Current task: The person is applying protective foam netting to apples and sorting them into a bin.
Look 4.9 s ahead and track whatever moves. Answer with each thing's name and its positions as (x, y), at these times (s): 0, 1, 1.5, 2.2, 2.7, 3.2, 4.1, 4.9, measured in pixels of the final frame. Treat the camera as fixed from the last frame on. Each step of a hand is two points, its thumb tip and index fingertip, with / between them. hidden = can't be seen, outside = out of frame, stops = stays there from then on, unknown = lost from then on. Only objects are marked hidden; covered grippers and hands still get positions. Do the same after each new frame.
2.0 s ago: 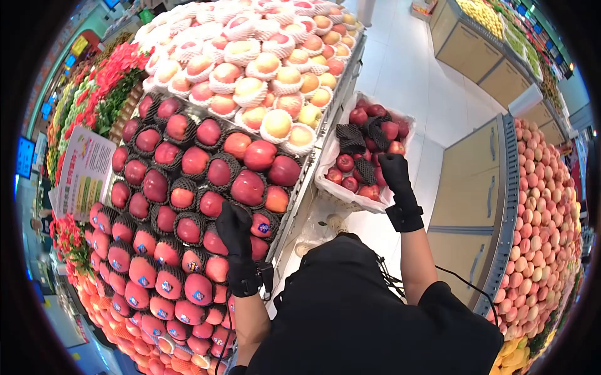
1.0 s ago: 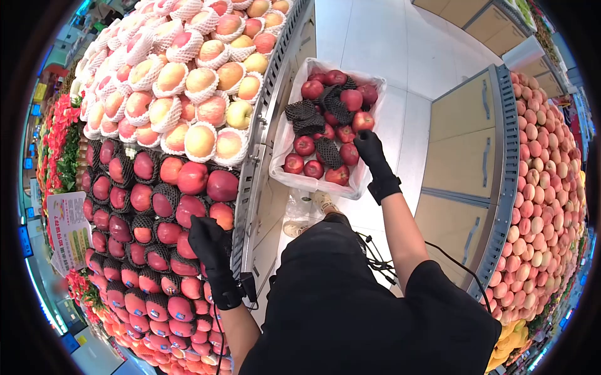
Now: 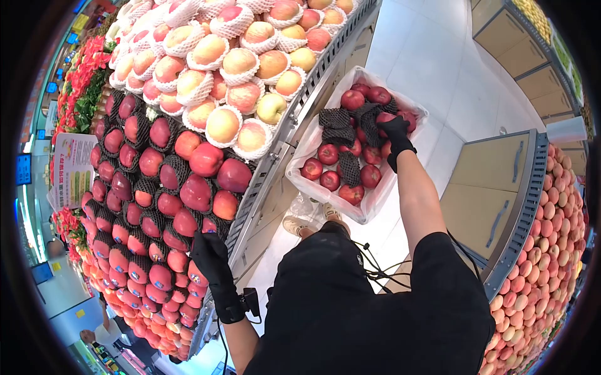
large red apple: (386, 121) (398, 105) (280, 141) (184, 243) (177, 241) (169, 240) (169, 240) (179, 219)
left hand: (209, 236)/(211, 238) (180, 248)/(197, 247) (187, 240)/(195, 229) (208, 252)/(161, 242) (207, 242)/(155, 240) (204, 248)/(145, 235) (202, 258)/(144, 235) (176, 239)/(179, 217)
right hand: (379, 125)/(400, 116) (389, 107)/(417, 99) (277, 167)/(294, 110) (206, 268)/(172, 218) (194, 276)/(163, 222) (191, 277)/(156, 215) (191, 269)/(157, 210) (191, 249)/(168, 192)

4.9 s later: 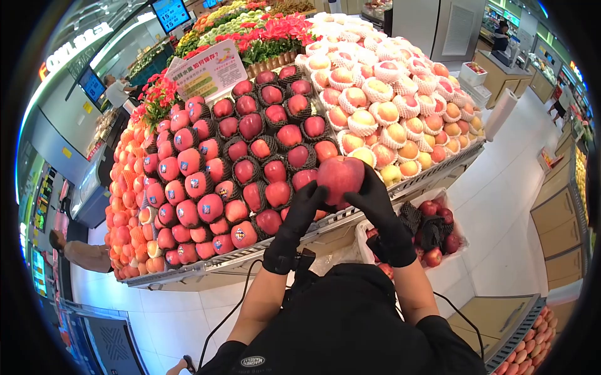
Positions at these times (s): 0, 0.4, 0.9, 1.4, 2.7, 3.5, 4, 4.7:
large red apple: (340, 179) (333, 175) (333, 177) (325, 176) (323, 177) (323, 177) (299, 178) (302, 184)
left hand: (324, 187)/(326, 180) (323, 190)/(317, 175) (308, 180)/(312, 176) (310, 177)/(313, 171) (311, 183)/(307, 170) (319, 187)/(308, 170) (318, 196)/(315, 181) (316, 206)/(317, 189)
right hand: (343, 198)/(353, 160) (333, 191)/(351, 159) (343, 186)/(346, 164) (340, 182)/(344, 160) (341, 189)/(345, 161) (320, 197)/(339, 157) (330, 206)/(348, 165) (412, 238)/(414, 240)

